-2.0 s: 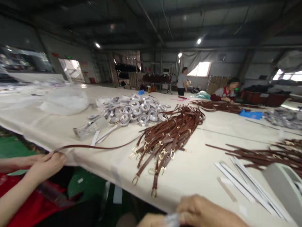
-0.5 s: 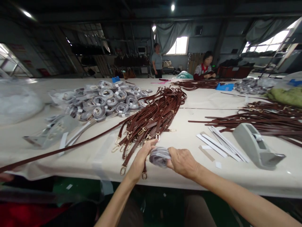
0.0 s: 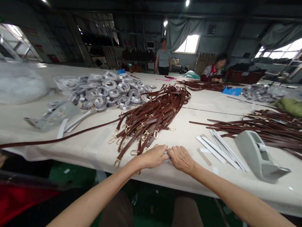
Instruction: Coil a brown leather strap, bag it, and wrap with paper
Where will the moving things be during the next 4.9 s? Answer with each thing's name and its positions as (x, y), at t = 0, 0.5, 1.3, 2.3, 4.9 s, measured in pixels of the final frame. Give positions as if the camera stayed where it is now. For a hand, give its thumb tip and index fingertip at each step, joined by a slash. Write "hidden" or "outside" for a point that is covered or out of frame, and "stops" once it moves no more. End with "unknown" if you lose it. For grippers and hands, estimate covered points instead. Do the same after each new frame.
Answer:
coiled strap in clear plastic bag: (167, 155) (166, 153) (165, 149) (165, 147) hidden
left hand: (167, 157)/(165, 158) (165, 161)/(168, 163) (164, 158)/(169, 151) (168, 154)/(167, 151) unknown
right hand: (166, 158)/(168, 153) (178, 162)/(174, 162) (174, 155)/(169, 153) (213, 165)/(208, 162) (224, 155)/(222, 158)

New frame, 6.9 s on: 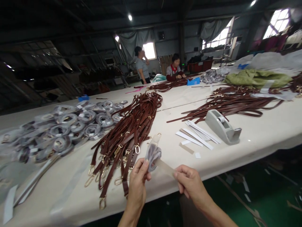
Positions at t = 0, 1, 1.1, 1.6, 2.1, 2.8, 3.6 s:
coiled strap in clear plastic bag: (153, 156) (174, 164) (172, 165) (163, 166) (170, 184) (171, 194) (163, 205)
white and tan paper strip: (165, 168) (162, 154) (160, 157) (163, 170) (170, 175) (171, 184) (173, 207)
left hand: (149, 161)/(149, 164) (168, 173)/(166, 174) (165, 173)/(161, 171) (158, 171)/(158, 180) (173, 185)/(171, 193) (174, 194)/(175, 201) (164, 188)/(167, 195)
right hand: (174, 172)/(175, 179) (172, 166)/(173, 176) (171, 168)/(170, 176) (180, 198)/(176, 173) (173, 181)/(170, 185) (171, 187)/(170, 169) (176, 196)/(165, 199)

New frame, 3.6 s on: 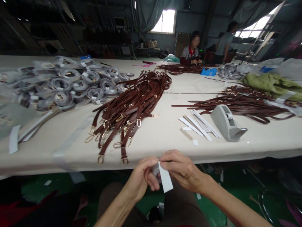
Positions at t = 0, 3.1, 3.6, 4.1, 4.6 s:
coiled strap in clear plastic bag: (157, 173) hidden (175, 154) stops
white and tan paper strip: (165, 177) hidden (174, 156) (172, 157) (172, 158)
right hand: (169, 169)/(160, 169) (222, 147)/(224, 154) (180, 159)/(182, 167) (175, 159)/(181, 168) (175, 160)/(179, 166)

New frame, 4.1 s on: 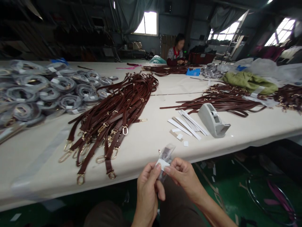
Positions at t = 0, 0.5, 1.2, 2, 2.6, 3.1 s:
coiled strap in clear plastic bag: (164, 161) (163, 162) (167, 165) (175, 171) (182, 181) (173, 175)
white and tan paper strip: (163, 165) (163, 165) (166, 168) (171, 178) (172, 185) (168, 180)
left hand: (161, 164)/(162, 171) (160, 164)/(161, 174) (164, 167)/(166, 172) (170, 180)/(163, 162) (176, 189)/(170, 167) (168, 182)/(168, 171)
right hand: (166, 167)/(173, 175) (165, 167)/(171, 173) (169, 170)/(169, 180) (178, 185)/(169, 181) (177, 183)/(169, 193) (171, 187)/(163, 191)

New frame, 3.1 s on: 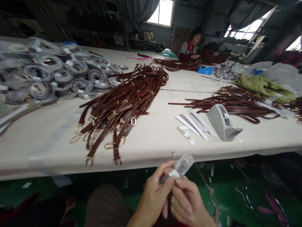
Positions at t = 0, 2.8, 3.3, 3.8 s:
coiled strap in clear plastic bag: (178, 170) hidden (15, 100) (15, 100)
left hand: (174, 176)/(173, 165) (137, 146)/(140, 146) (130, 138)/(134, 136) (101, 137)/(108, 135)

